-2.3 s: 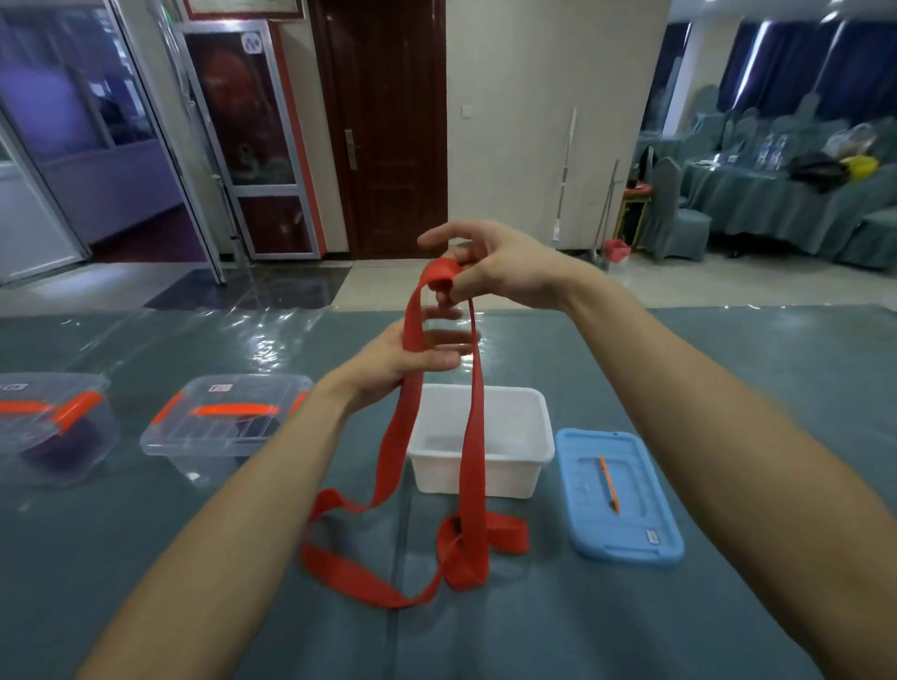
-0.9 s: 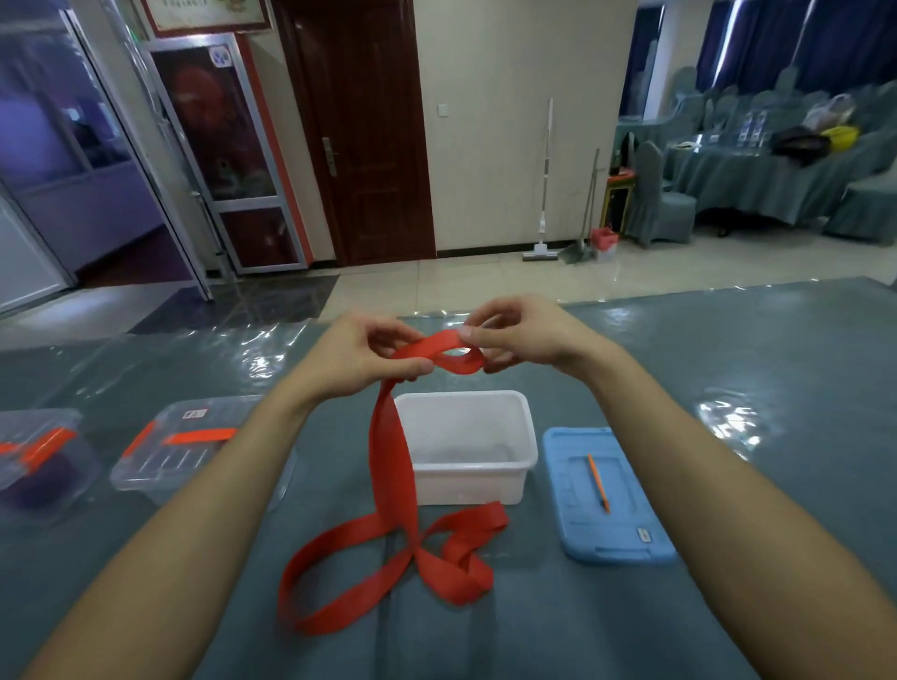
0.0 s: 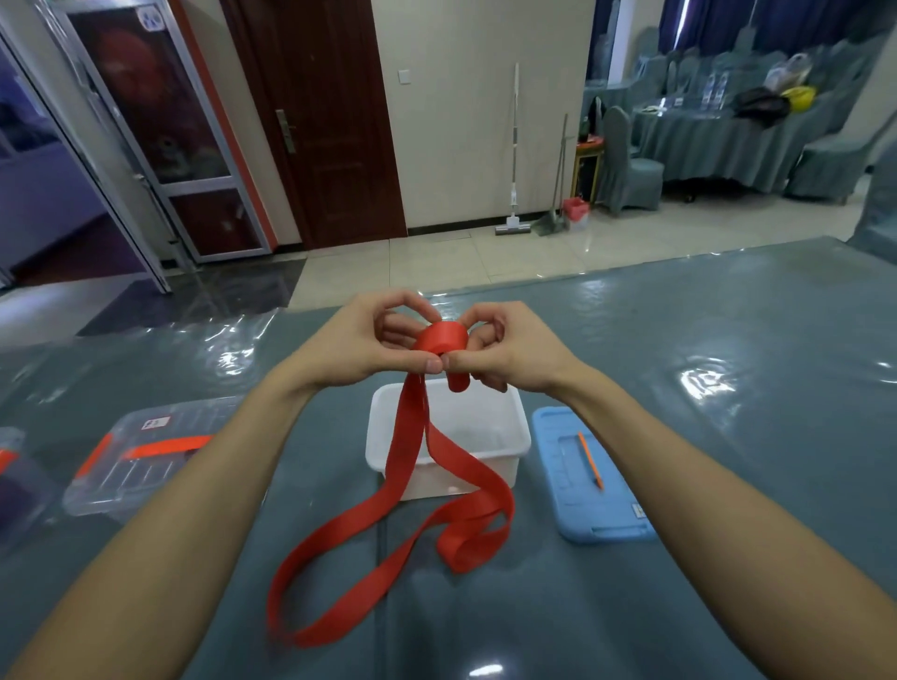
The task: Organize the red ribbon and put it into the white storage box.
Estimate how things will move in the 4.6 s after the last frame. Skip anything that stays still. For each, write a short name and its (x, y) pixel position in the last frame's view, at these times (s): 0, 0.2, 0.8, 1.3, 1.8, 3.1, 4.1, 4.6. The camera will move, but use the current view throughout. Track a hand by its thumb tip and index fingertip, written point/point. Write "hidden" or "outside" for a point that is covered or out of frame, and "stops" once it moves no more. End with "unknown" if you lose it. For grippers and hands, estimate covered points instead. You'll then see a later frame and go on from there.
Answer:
red ribbon: (442, 338) (437, 354) (446, 370) (493, 369) (505, 384) (497, 388) (466, 236) (474, 338)
left hand: (440, 366)/(437, 323) (437, 377)/(431, 340) (449, 385)/(447, 353) (490, 401)/(487, 345) (504, 414)/(488, 368) (504, 414)/(491, 372) (460, 259)/(438, 230) (478, 367)/(454, 332)
right hand: (447, 364)/(458, 346) (449, 382)/(459, 360) (449, 412)/(455, 392) (502, 390)/(504, 370) (515, 408)/(509, 387) (505, 425)/(500, 363) (481, 249)/(463, 223) (485, 368)/(473, 337)

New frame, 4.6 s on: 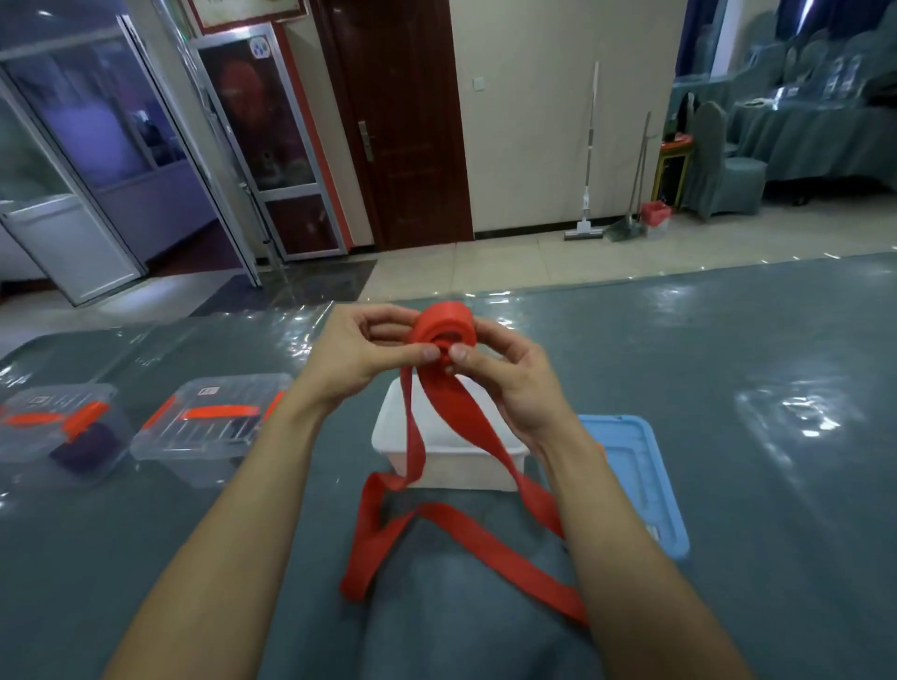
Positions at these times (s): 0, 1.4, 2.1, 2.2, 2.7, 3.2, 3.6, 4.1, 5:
red ribbon: (443, 327) (460, 400) (469, 352) (463, 373) (479, 353) (469, 387) (471, 382) (501, 338) (497, 353)
left hand: (436, 353)/(429, 321) (465, 434)/(459, 400) (462, 382)/(458, 351) (458, 402)/(452, 366) (467, 381)/(473, 341) (465, 412)/(459, 375) (467, 406)/(468, 366) (489, 353)/(484, 321) (475, 376)/(479, 343)
right hand: (449, 356)/(447, 326) (466, 422)/(475, 388) (485, 375)/(474, 360) (478, 394)/(484, 352) (483, 376)/(485, 353) (478, 397)/(481, 364) (478, 397)/(484, 368) (520, 353)/(505, 339) (501, 369)/(501, 353)

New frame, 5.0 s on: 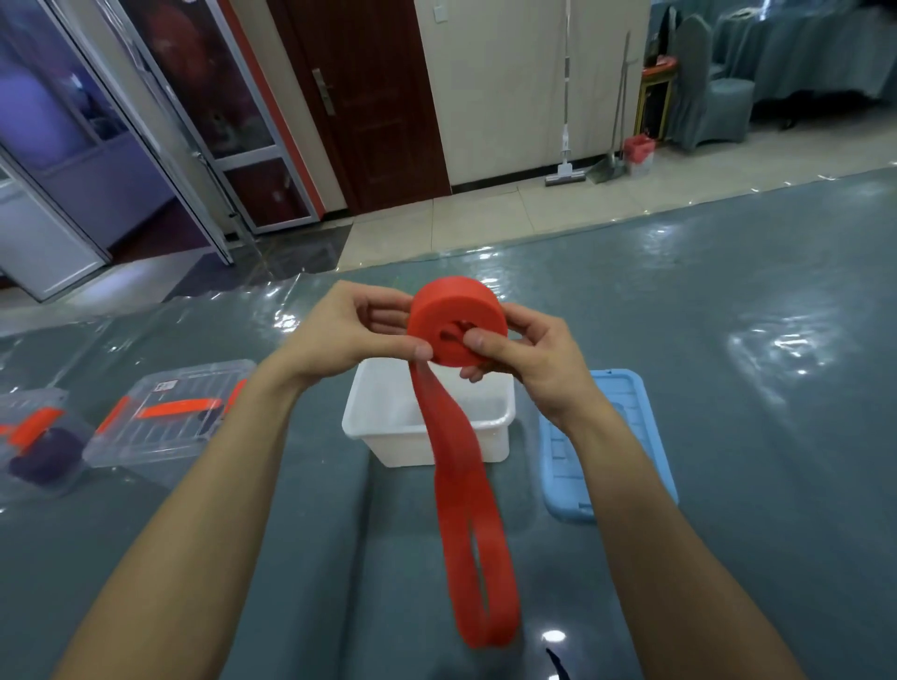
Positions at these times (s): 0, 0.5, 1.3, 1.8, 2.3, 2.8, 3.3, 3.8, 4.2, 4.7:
red ribbon: (457, 321) (420, 377) (442, 358) (421, 405) (437, 361) (425, 418) (423, 365) (405, 426) (424, 380) (412, 375)
left hand: (429, 353)/(436, 311) (411, 399)/(411, 364) (426, 387)/(426, 339) (409, 428)/(412, 378) (406, 397)/(411, 349) (416, 441)/(414, 390) (387, 385)/(394, 337) (398, 447)/(405, 395) (386, 409)/(396, 359) (408, 388)/(398, 352)
right hand: (462, 340)/(464, 320) (432, 404)/(440, 334) (446, 387)/(456, 341) (424, 422)/(431, 383) (456, 384)/(449, 363) (421, 444)/(430, 395) (445, 375)/(445, 356) (417, 459)/(429, 386) (447, 400)/(452, 372) (425, 408)/(429, 380)

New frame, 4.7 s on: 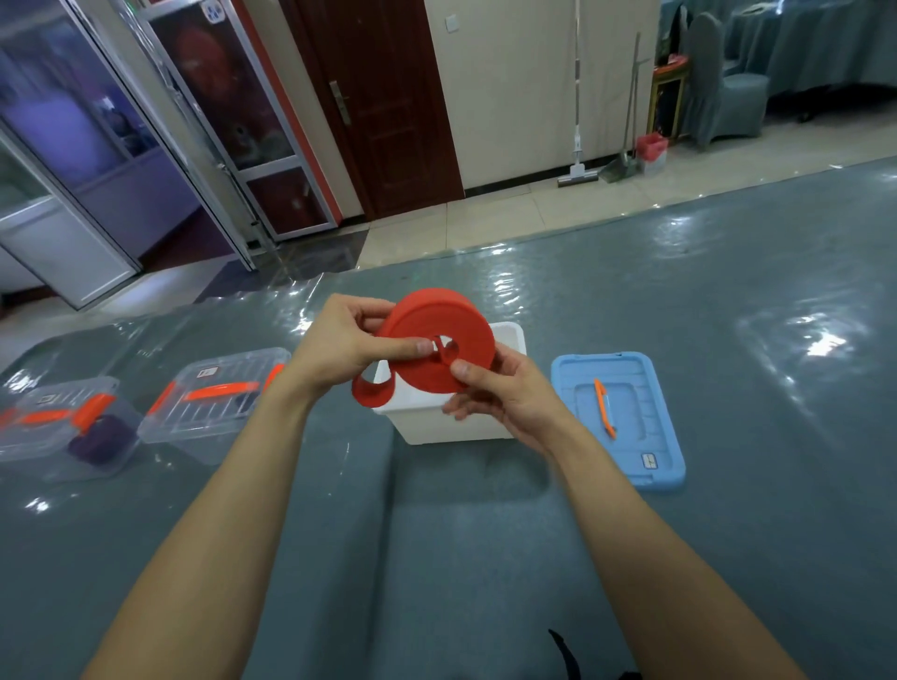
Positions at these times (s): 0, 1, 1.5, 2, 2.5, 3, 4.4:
red ribbon: (436, 341) (414, 353) (360, 353) (390, 312) (428, 330) (435, 362) (443, 365)
left hand: (433, 348)/(423, 322) (367, 319)/(376, 321) (343, 271)/(341, 274) (388, 329)/(382, 320) (438, 361)/(426, 350) (455, 399)/(441, 389) (489, 409)/(489, 405)
right hand: (447, 369)/(450, 349) (437, 368)/(436, 360) (393, 375)/(394, 375) (427, 338)/(426, 346) (418, 373)/(467, 357) (424, 401)/(476, 381) (618, 425)/(620, 432)

